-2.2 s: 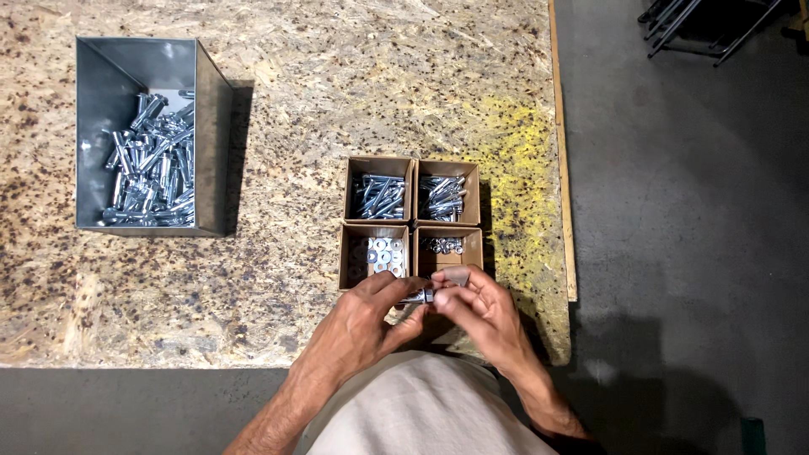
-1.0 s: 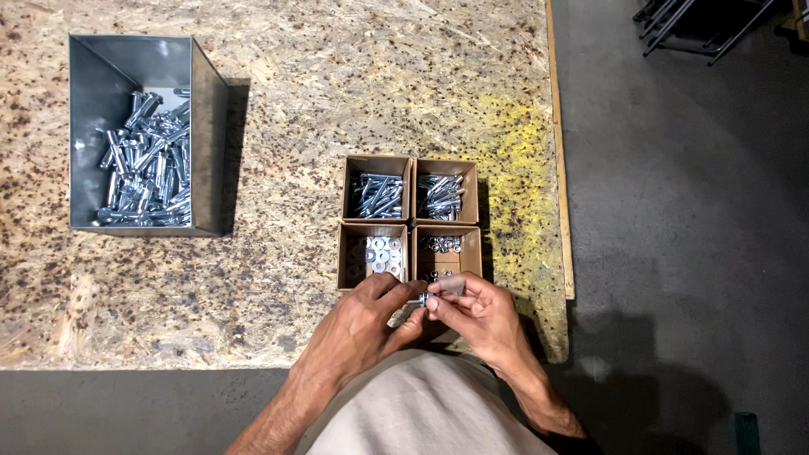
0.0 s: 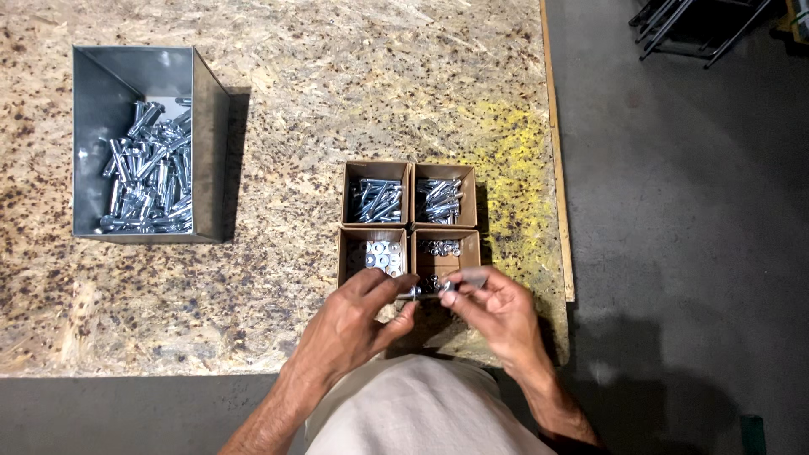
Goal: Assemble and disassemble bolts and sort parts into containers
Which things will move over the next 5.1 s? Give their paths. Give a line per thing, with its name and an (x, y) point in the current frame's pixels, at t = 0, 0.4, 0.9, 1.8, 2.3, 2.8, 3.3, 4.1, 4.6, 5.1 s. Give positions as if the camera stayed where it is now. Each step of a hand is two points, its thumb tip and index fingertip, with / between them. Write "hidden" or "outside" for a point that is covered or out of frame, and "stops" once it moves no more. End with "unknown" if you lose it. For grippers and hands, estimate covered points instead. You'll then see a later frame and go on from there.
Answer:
small steel hex nut: (446, 288) (468, 277) (478, 278) (479, 270) hidden hidden hidden hidden hidden hidden
flat steel washer: (415, 292) (401, 287) (392, 285) (370, 289) (388, 286) (412, 297) (434, 307) (449, 274) (394, 263) hidden
steel anchor sleeve: (403, 296) (387, 291) (377, 291) (357, 293) (375, 291) (393, 301) (412, 310) (356, 298) (354, 291) (357, 265)
threaded steel bolt: hidden hidden hidden hidden hidden hidden hidden (371, 292) (369, 285) (358, 254)
left hand: (416, 309)/(415, 279) (400, 308)/(398, 275) (394, 304)/(392, 272) (370, 302)/(369, 272) (389, 308)/(386, 273) (419, 332)/(424, 297) (413, 327)/(414, 302) (366, 308)/(363, 291) (366, 301)/(363, 281) (358, 276)/(365, 261)
right hand: (449, 302)/(451, 284) (467, 293)/(469, 275) (473, 293)/(480, 274) (477, 284)/(479, 260) (473, 276)/(472, 265) (426, 313)/(420, 298) (432, 326)/(430, 298) (443, 294)/(442, 264) (399, 284)/(394, 243) (401, 333)/(392, 308)

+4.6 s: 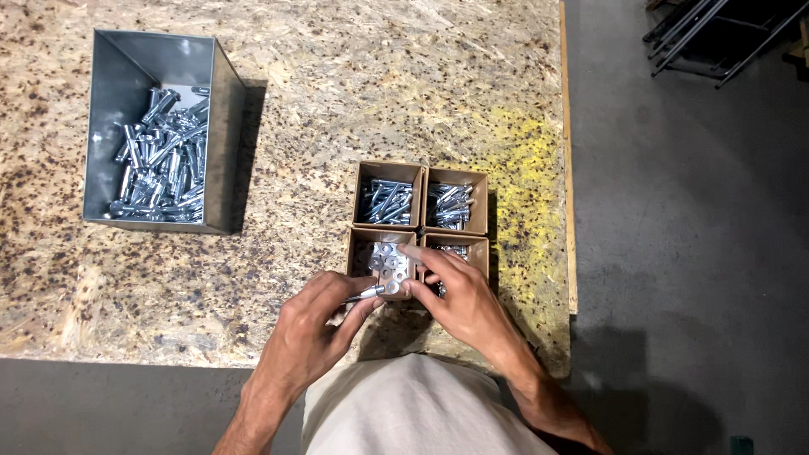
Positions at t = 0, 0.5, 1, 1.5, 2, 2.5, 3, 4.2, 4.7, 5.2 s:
steel anchor sleeve: (363, 294) (366, 269) (390, 293) (412, 287) (430, 288) (461, 278) (519, 278) (468, 279) (429, 296) (411, 273)
threaded steel bolt: (378, 289) (368, 257) (372, 262) (382, 277) (381, 280) (364, 275) (363, 250) (419, 291) (408, 285) (394, 247)
left hand: (375, 305)/(372, 285) (367, 279)/(375, 265) (377, 274)/(379, 261) (396, 285)/(383, 267) (384, 282)/(366, 270) (358, 274)/(344, 263) (362, 261)/(355, 241) (451, 290)/(462, 275) (427, 307)/(428, 282) (406, 282)/(411, 276)
right hand: (406, 289)/(403, 248) (406, 338)/(397, 312) (402, 316)/(391, 320) (429, 295)/(417, 283) (441, 305)/(440, 283) (493, 286)/(488, 268) (547, 273)/(532, 264) (506, 278)/(499, 268) (451, 318)/(441, 304) (441, 304)/(427, 296)

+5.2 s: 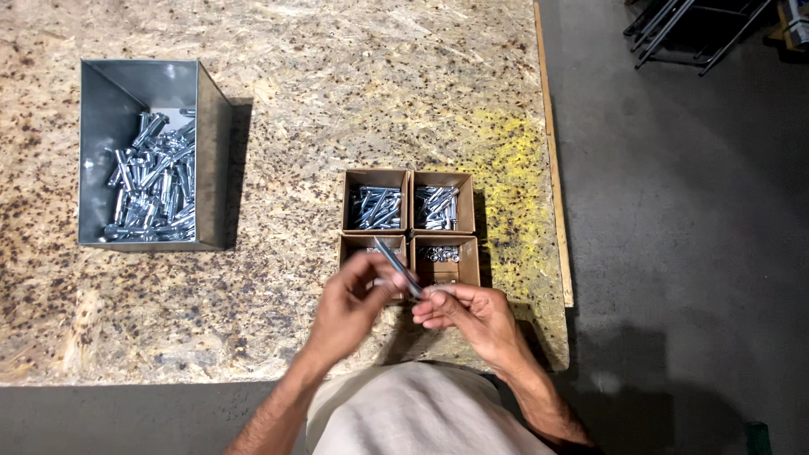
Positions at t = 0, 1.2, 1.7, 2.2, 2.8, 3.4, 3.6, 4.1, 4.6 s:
small steel hex nut: hidden hidden hidden hidden hidden (230, 192) (363, 257) (436, 284) (400, 261)
steel anchor sleeve: hidden hidden hidden hidden hidden (212, 210) (341, 262) (406, 281) (396, 271)
threaded steel bolt: hidden hidden hidden hidden hidden hidden (323, 263) (378, 276) hidden
left hand: (396, 281)/(400, 275) (369, 212)/(364, 198) (333, 179)/(325, 169) (115, 197)/(117, 188) (166, 186)/(162, 204) (197, 230)/(198, 219) (322, 272)/(323, 255) (392, 295)/(389, 262) (397, 285)/(416, 287)
right hand: (432, 300)/(419, 294) (483, 244)/(469, 243) (484, 242)/(468, 243) (488, 242)/(471, 242) (494, 250)/(477, 248) (452, 274)/(442, 261) (420, 295)/(418, 262) (434, 304)/(432, 272) (450, 282)/(442, 262)

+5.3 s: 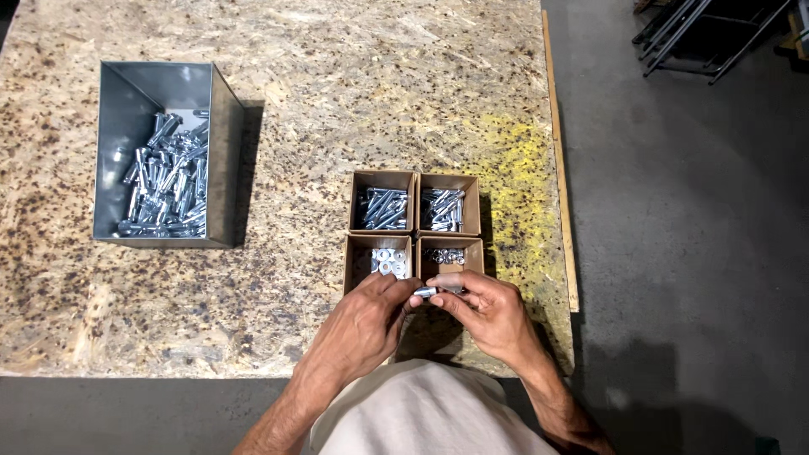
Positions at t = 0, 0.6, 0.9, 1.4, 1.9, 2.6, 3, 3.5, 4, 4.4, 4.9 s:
small steel hex nut: (418, 272) (428, 280) (436, 289) (428, 299) (431, 324) (433, 314) (429, 312) (431, 309) (431, 316) (495, 264) (451, 265)
flat steel washer: hidden (423, 278) (431, 290) (423, 298) (426, 323) (428, 313) (423, 312) (425, 310) (424, 317) (412, 304) (399, 300)
steel anchor sleeve: (425, 292) (398, 269) (402, 295) (412, 300) (413, 324) (417, 315) (413, 316) (413, 314) (405, 309) (398, 306) (384, 304)
threaded steel bolt: hidden (370, 261) (377, 302) hidden hidden hidden hidden hidden hidden hidden hidden
left hand: (418, 303)/(420, 288) (395, 269)/(391, 262) (415, 309)/(416, 278) (420, 317)/(423, 302) (426, 340)/(416, 331) (421, 331)/(422, 316) (419, 330)/(418, 316) (422, 327)/(421, 311) (422, 337)/(416, 323) (412, 322)/(409, 299) (398, 317)/(394, 294)
right hand: (435, 300)/(429, 285) (443, 294)/(434, 278) (442, 289)/(439, 273) (432, 315)/(433, 290) (432, 314)/(427, 323) (441, 310)/(429, 297) (429, 326)/(427, 307) (431, 323)/(429, 304) (432, 331)/(432, 314) (492, 276)/(494, 257) (450, 273)/(450, 256)

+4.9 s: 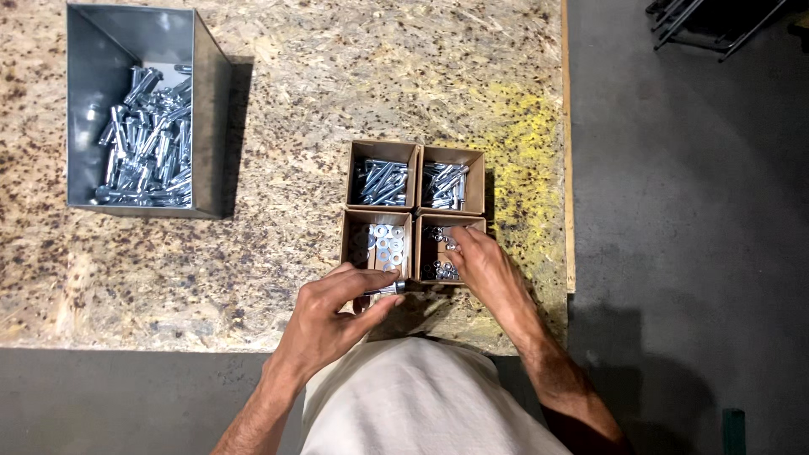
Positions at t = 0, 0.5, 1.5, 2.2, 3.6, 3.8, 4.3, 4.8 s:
flat steel washer: (399, 286) (403, 286) (418, 290) (462, 253) hidden hidden hidden hidden
steel anchor sleeve: (384, 289) (389, 289) (401, 292) (386, 313) (450, 268) (480, 259) (482, 263) (476, 267)
threaded steel bolt: hidden hidden hidden (408, 312) (397, 264) (392, 257) (382, 251) (373, 186)
left hand: (399, 303)/(394, 278) (402, 301)/(397, 279) (410, 311)/(414, 281) (405, 328)/(402, 309) (376, 270)/(376, 259) (359, 263)/(357, 254) (350, 254)/(349, 243) (364, 190)/(367, 180)
right hand: (449, 253)/(450, 236) (462, 253)/(454, 236) (425, 306)/(415, 288) (458, 275)/(461, 244) (464, 280)/(471, 257) (500, 269)/(499, 247) (501, 268)/(500, 251) (495, 273)/(494, 253)

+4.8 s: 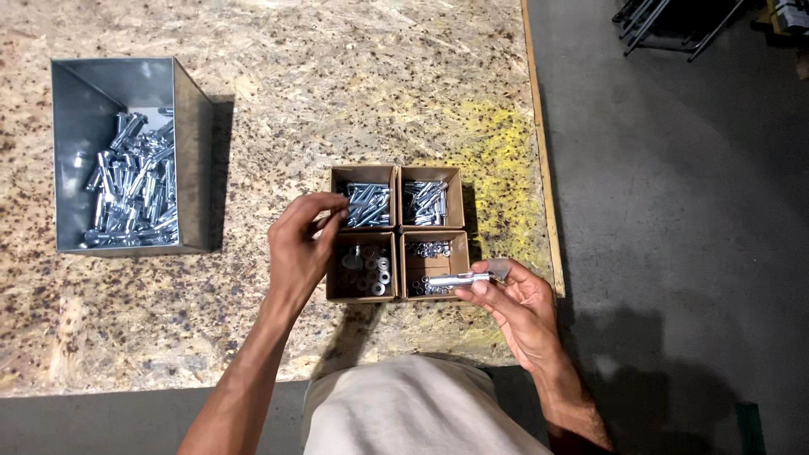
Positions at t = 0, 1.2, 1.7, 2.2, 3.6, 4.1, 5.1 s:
steel anchor sleeve: (459, 279) (462, 264) (439, 194) hidden hidden hidden hidden
assembled sleeve anchor bolt: hidden hidden hidden hidden (101, 180) (280, 211) (395, 290)
left hand: (344, 214)/(346, 204) (342, 219)/(342, 191) (351, 269)/(352, 240) (347, 266)/(348, 242) (113, 162)/(106, 164) (282, 217)/(273, 206) (399, 295)/(400, 277)
right hand: (477, 283)/(475, 265) (482, 271)/(480, 251) (457, 185)/(459, 176) (484, 223)/(470, 219) (464, 257)/(454, 251) (413, 290)/(405, 279) (407, 297)/(408, 280)

